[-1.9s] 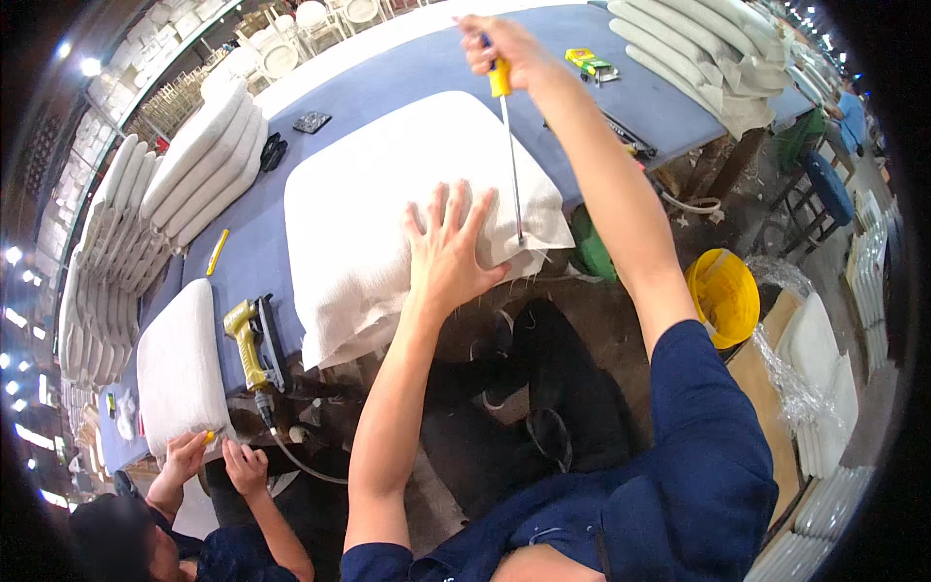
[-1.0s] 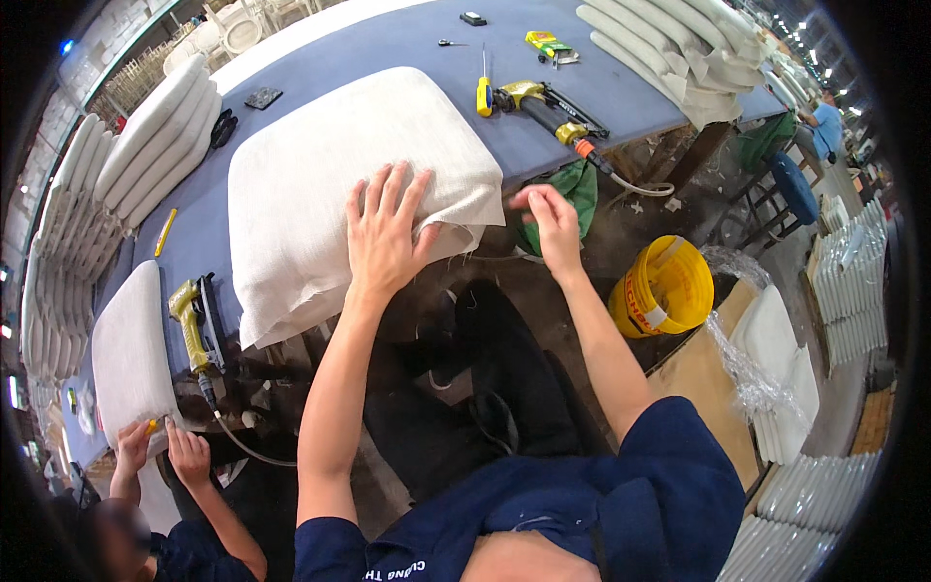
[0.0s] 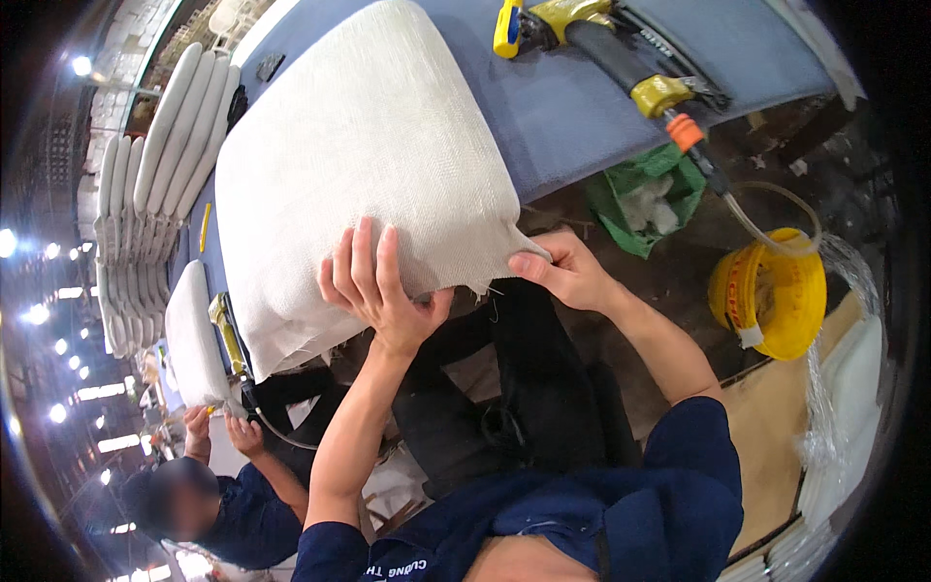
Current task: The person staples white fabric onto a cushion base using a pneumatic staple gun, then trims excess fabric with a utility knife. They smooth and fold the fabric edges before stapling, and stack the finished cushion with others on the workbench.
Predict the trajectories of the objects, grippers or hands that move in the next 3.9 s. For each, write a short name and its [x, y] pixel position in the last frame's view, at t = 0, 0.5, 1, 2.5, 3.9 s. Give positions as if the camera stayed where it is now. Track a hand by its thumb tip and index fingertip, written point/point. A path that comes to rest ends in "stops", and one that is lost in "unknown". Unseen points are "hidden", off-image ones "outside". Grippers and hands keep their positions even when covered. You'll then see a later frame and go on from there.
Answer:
yellow pneumatic staple gun with black grip: [614, 52] [614, 52] [614, 52] [615, 30] [596, 241]
white fabric-covered seat cushion: [356, 182] [370, 177] [358, 175] [332, 221] [350, 200]
left hand: [437, 272]/[390, 228] [356, 209]/[339, 145] [499, 211]/[498, 121] [535, 189]/[529, 104] [469, 80]/[476, 46]
right hand: [512, 263]/[517, 282] [504, 270]/[495, 273] [507, 266]/[496, 266] [635, 53]/outside [556, 248]/[559, 237]

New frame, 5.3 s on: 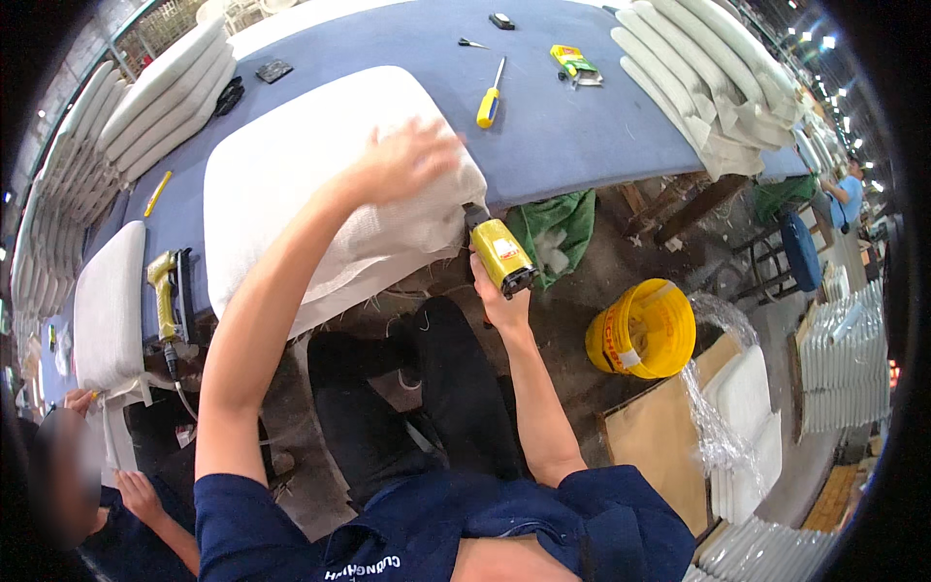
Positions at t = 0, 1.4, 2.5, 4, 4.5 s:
yellow pneumatic staple gun with black grip: [498, 255] [470, 269] [479, 246] [467, 240] [465, 244]
left hand: [447, 160]/[455, 132] [417, 216]/[463, 174] [430, 181]/[447, 150] [399, 253]/[425, 204] [377, 265]/[365, 260]
right hand: [472, 260]/[471, 256] [446, 277]/[446, 269] [455, 246]/[455, 241] [445, 252]/[449, 244] [440, 255]/[444, 244]

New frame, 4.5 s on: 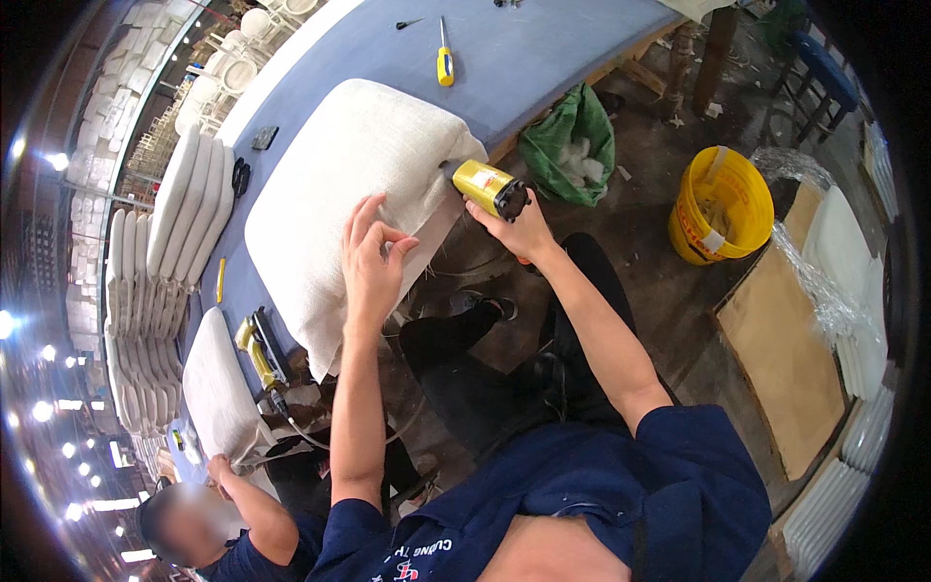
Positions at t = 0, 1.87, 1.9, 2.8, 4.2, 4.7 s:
yellow and blue handled screwdriver: [444, 57] [444, 57] [444, 57] [444, 57] [455, 75] [410, 152]
yellow pneumatic staple gun with black grip: [489, 191] [467, 209] [473, 208] [452, 247] [505, 62] [505, 62]
white fabric-covered seat cushion: [349, 201] [348, 202] [352, 198] [361, 201] [338, 225] [338, 225]
left hand: [413, 242]/[401, 242] [371, 152]/[367, 130] [372, 151]/[366, 129] [401, 228]/[407, 167] outside [276, 572]/outside
right hand: [469, 209]/[472, 198] [455, 225]/[460, 216] [457, 224]/[462, 216] [439, 268]/[445, 248] [465, 90]/[467, 65] outside/[506, 45]

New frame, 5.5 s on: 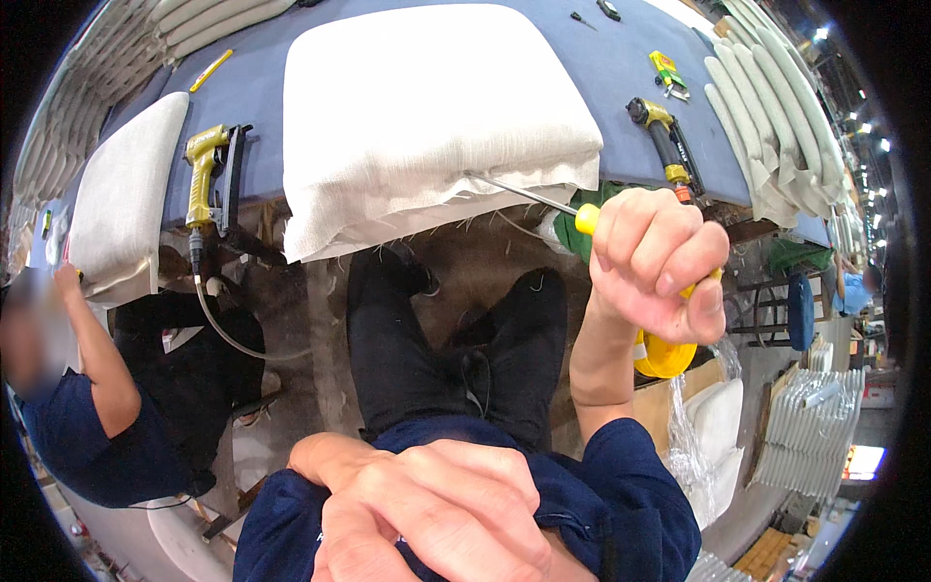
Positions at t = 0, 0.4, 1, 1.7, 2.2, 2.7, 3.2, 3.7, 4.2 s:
yellow and blue handled screwdriver: [586, 218] [589, 231] [570, 246] [578, 50] [529, 50] [497, 95] [630, 2] [616, 104] [616, 104]
yellow pneumatic staple gun with black grip: [665, 143] [665, 143] [665, 143] [665, 143] [665, 143] [665, 143] [665, 143] [670, 145] [700, 171]
left hand: outside outside [465, 192]/[437, 130] [455, 180]/[437, 131] [450, 181]/[437, 135] [441, 201]/[439, 144] [425, 205]/[433, 150] [428, 200]/[435, 150] [443, 166]/[449, 113]
right hand: [723, 311]/[665, 286] [709, 362]/[670, 301] [713, 357]/[637, 346] outside outside [424, 18]/[435, 59] [642, 1]/outside [637, 114]/[653, 110] [702, 169]/[710, 167]

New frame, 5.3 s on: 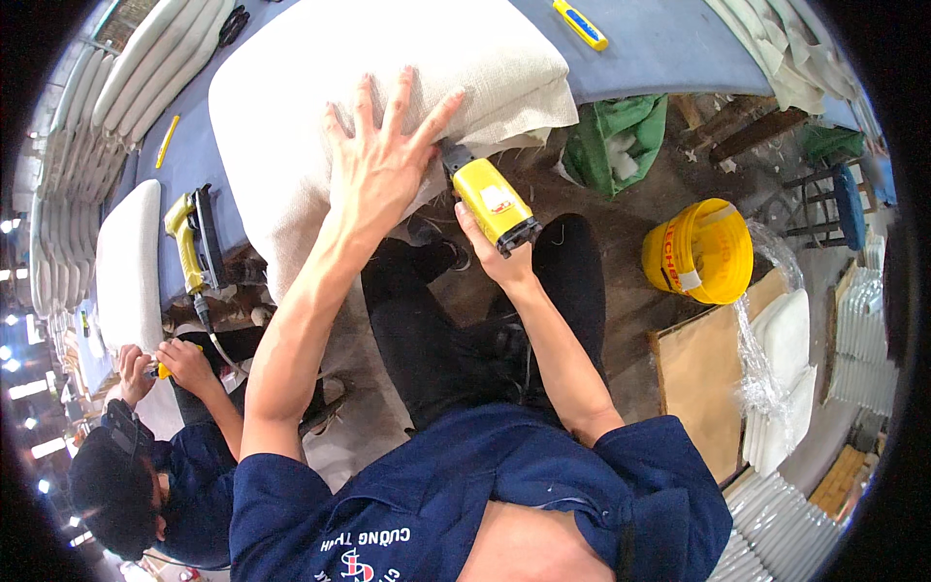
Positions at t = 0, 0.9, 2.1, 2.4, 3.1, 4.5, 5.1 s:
yellow and blue handled screwdriver: [569, 13] [569, 13] [569, 13] [569, 13] hidden [598, 15] [579, 246]
yellow pneumatic staple gun with black grip: [489, 201] [508, 152] [453, 193] [475, 173] [443, 205] [622, 31] [622, 31]
white fabric-covered seat cushion: [371, 102] [373, 89] [385, 89] [382, 90] [380, 100] [327, 117] [327, 117]
left hand: [429, 147]/[464, 97] [394, 62]/[395, 30] [391, 151]/[448, 85] [370, 63]/[358, 27] [381, 154]/[422, 94] [355, 292]/[356, 271] [382, 195]/[318, 148]
right hand: [457, 210]/[462, 197] [477, 164]/[478, 159] [431, 213]/[440, 184] [447, 191]/[452, 177] [423, 224]/[433, 200] [611, 28]/[615, 13] [597, 273]/[583, 231]

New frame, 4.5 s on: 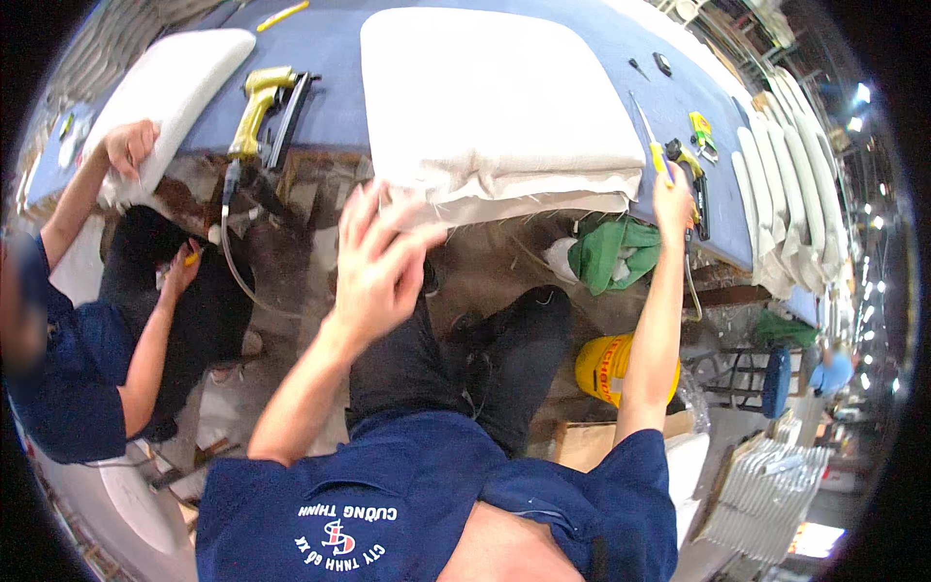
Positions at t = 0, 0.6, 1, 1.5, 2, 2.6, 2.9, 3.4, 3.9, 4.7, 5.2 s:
yellow and blue handled screwdriver: [656, 154] [578, 298] [580, 288] [587, 287] [596, 278] [624, 140] [615, 101] [624, 133] [629, 137] [577, 127] [639, 125]
left hand: [415, 250]/[438, 232] [465, 191]/[452, 124] [471, 187]/[447, 121] unknown
right hand: [662, 169]/[671, 160] [589, 326]/[593, 292] [585, 316]/[592, 284] [596, 315]/[598, 286] [613, 309]/[611, 281] [656, 155]/[649, 132] [638, 110]/[633, 88] [638, 137]/[638, 116] [640, 139]/[650, 135] [593, 129]/[581, 114] [630, 134]/[632, 118]

